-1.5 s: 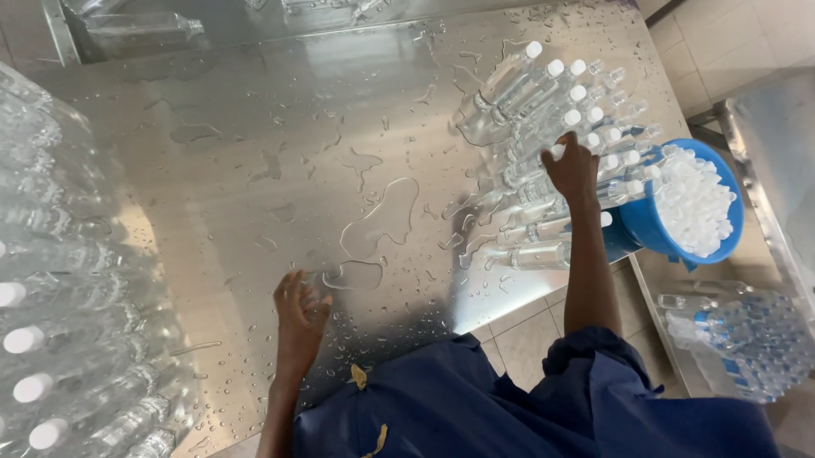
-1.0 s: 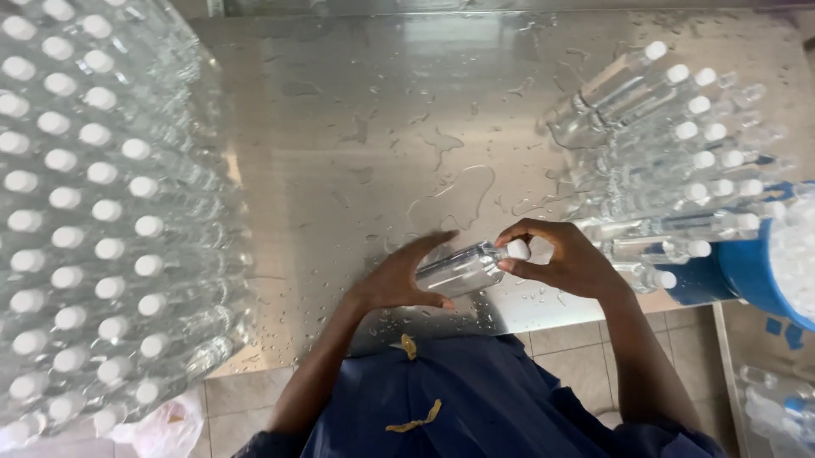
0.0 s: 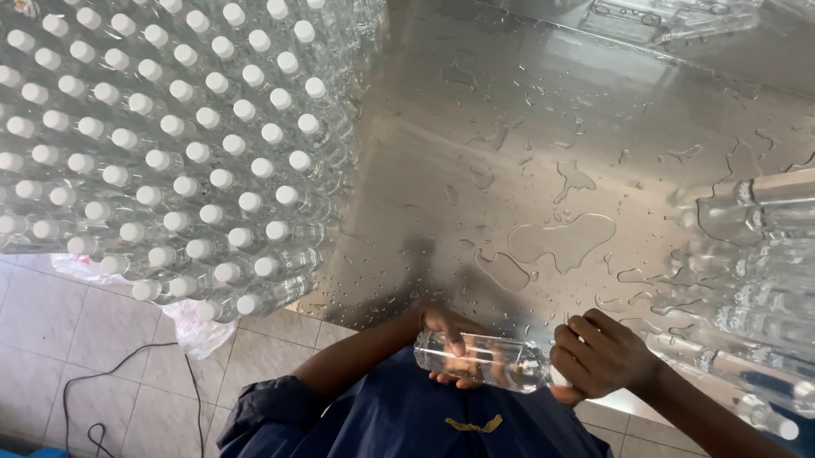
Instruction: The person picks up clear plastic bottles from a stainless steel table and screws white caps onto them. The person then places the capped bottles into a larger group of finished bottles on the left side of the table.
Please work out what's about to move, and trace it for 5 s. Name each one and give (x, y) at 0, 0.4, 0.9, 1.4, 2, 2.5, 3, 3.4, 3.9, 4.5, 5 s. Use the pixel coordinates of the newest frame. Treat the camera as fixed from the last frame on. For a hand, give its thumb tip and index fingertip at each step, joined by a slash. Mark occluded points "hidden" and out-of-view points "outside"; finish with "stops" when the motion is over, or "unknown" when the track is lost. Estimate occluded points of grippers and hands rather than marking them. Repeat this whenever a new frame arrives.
clear plastic bottle with white cap: (486, 361) (500, 265) (380, 121) (347, 92) stops
clear plastic bottle with white cap: hidden hidden hidden hidden outside (716, 305) (524, 293) (518, 287) (526, 293) (511, 280) (453, 126)
left hand: (459, 358)/(495, 378) (475, 286)/(494, 238) (418, 182)/(375, 147) (433, 235)/(408, 206) (470, 252)/(454, 223) (551, 314)/(543, 272) (510, 311)/(524, 300) (506, 302)/(519, 296) (497, 321)/(514, 293) (489, 307)/(504, 284) (458, 177)/(424, 128)
right hand: (555, 396)/(567, 358) (524, 244)/(545, 269) (375, 94)/(388, 86) (358, 79)/(365, 44) outside (703, 304)/(720, 289) (601, 275)/(603, 244) (582, 257)/(567, 237) (572, 256)/(596, 288) (565, 251)/(577, 286) (463, 107)/(473, 105)

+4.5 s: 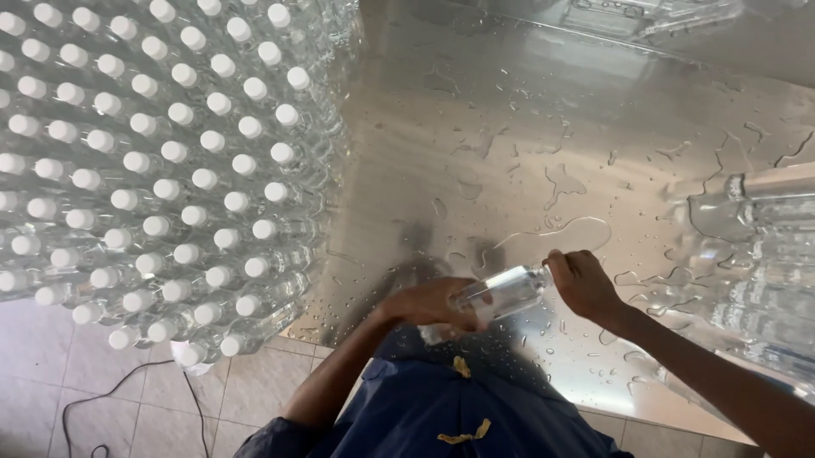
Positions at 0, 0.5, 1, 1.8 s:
clear plastic bottle with white cap: (494, 299) (424, 148) (323, 63) hidden
left hand: (474, 326)/(490, 298) (436, 189)/(397, 141) (417, 238)/(383, 201) (477, 252)/(457, 212)
right hand: (549, 260)/(564, 294) (433, 121)/(444, 116) (295, 55)/(301, 32) outside

